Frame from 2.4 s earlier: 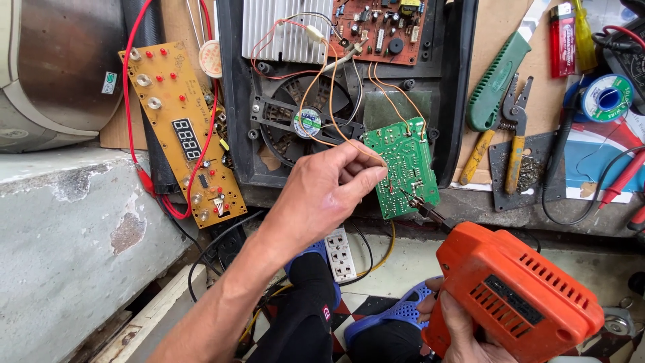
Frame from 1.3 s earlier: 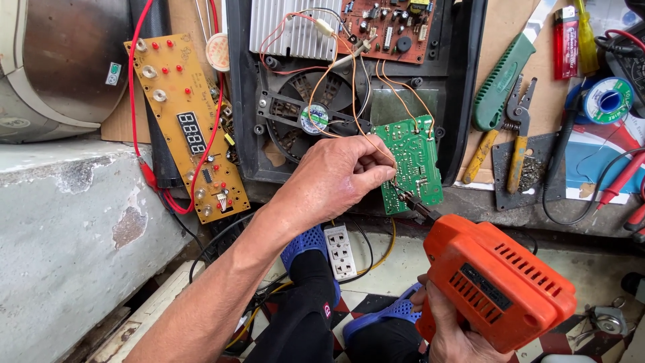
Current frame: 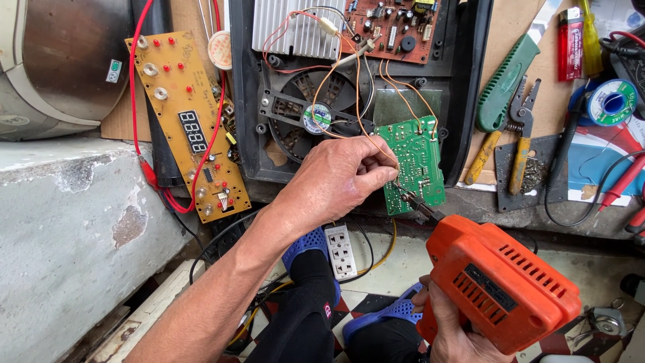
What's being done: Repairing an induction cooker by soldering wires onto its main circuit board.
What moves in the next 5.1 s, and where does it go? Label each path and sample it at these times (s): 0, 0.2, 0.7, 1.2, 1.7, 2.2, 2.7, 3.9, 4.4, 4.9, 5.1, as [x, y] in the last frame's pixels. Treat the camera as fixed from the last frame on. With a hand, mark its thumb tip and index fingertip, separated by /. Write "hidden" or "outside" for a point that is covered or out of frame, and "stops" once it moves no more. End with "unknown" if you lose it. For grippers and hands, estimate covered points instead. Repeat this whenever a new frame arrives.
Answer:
orange soldering gun: [494, 281] [494, 282] [500, 285] [523, 292] [523, 291] [522, 289] [522, 289] outside [542, 293] [535, 289] [548, 302]
right hand: [442, 273]/[461, 263] [444, 272]/[461, 262] [446, 270]/[477, 256] [461, 275]/[485, 258] [462, 274]/[499, 255] [462, 273]/[494, 256] [462, 273]/[498, 257] [623, 354]/[597, 350] [522, 292]/[503, 303] [531, 275]/[533, 277] [501, 290]/[529, 281]

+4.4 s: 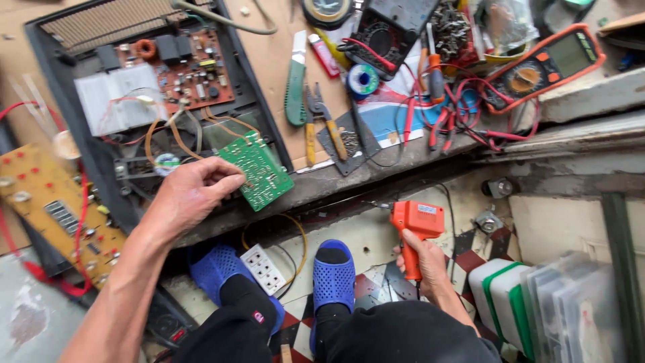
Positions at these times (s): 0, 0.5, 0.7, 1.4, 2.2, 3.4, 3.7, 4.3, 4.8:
orange wires with white connector: [166, 129] [177, 131] [180, 132] [175, 131] stops
left hand: [242, 183]/[242, 175] [243, 182]/[245, 173] [247, 182]/[249, 175] [240, 178]/[243, 171] [241, 181]/[246, 175] [229, 174]/[236, 179] [232, 171]/[235, 171] [240, 172]/[243, 169] [234, 173]/[239, 172]
right hand: [404, 230]/[401, 246] [402, 214]/[412, 216] [370, 231]/[384, 215] [248, 204]/[270, 165] [260, 210]/[282, 172] [255, 214]/[277, 172] [255, 216]/[277, 171] [261, 208]/[278, 170] [259, 211]/[277, 170]

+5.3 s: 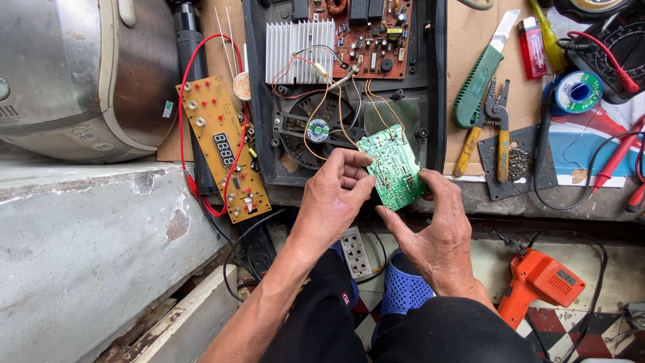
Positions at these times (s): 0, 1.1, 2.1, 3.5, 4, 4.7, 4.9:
green circuit board: [393, 167] [388, 169] [388, 171] [387, 164] [388, 160] [386, 241] [380, 231]
orange wires with white connector: [337, 105] [329, 110] [326, 108] [311, 132] [301, 145] [341, 163] [343, 162]
left hand: [372, 179]/[371, 166] [373, 187]/[358, 169] [305, 83]/[293, 114] [270, 94]/[290, 93] [267, 100]/[275, 100] [330, 119]/[318, 112] [331, 122]/[321, 121]
right hand: [384, 209]/[424, 173] [377, 209]/[416, 175] [377, 213]/[413, 172] [380, 203]/[410, 165] [381, 197]/[412, 161] [354, 174]/[359, 148] [358, 177]/[353, 161]

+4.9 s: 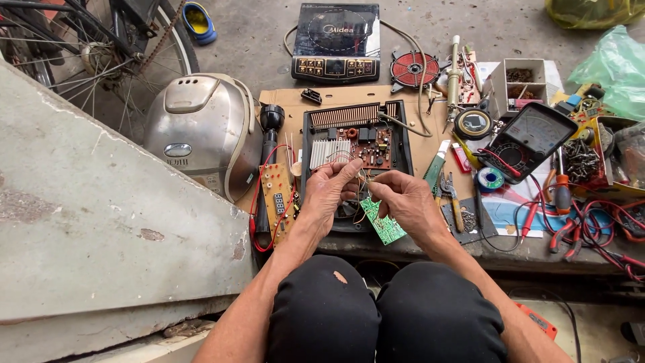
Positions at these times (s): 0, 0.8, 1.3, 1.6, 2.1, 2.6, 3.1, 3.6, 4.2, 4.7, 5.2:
orange wires with white connector: [364, 182] [365, 183] [359, 184] [358, 183] [355, 180] [347, 182] [355, 187] [367, 192] [392, 196] [392, 201] [399, 203]
left hand: [360, 159]/[353, 167] [355, 162]/[353, 163] [351, 169]/[356, 158] [349, 166]/[354, 154] [338, 168]/[344, 154] [329, 172]/[334, 160] [348, 179]/[350, 165] [364, 192]/[366, 190] [286, 248]/[276, 246] [266, 247]/[265, 251] [288, 228]/[288, 233]
right hand: [372, 186]/[369, 181] [372, 186]/[360, 191] [365, 188]/[361, 178] [363, 191]/[358, 179] [376, 179]/[375, 174] [372, 185]/[371, 180] [356, 190]/[353, 186] [365, 198]/[364, 194] [393, 198]/[392, 200] [393, 203]/[392, 205] [400, 206]/[398, 209]

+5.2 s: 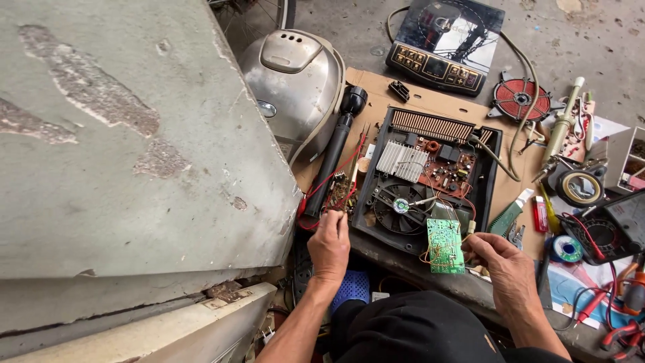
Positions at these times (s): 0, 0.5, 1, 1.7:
orange wires with white connector: [470, 234] [471, 230] [469, 233] [443, 235]
long yellow display circuit board: [348, 187] [341, 173] [347, 180] [347, 180]
left hand: [344, 216]/[342, 221] [324, 211]/[321, 205] [399, 241]/[404, 238] [458, 219]/[456, 214]
right hand: [471, 237]/[465, 239] [469, 236]/[470, 234] [467, 240]/[463, 239] [451, 240]/[446, 237]

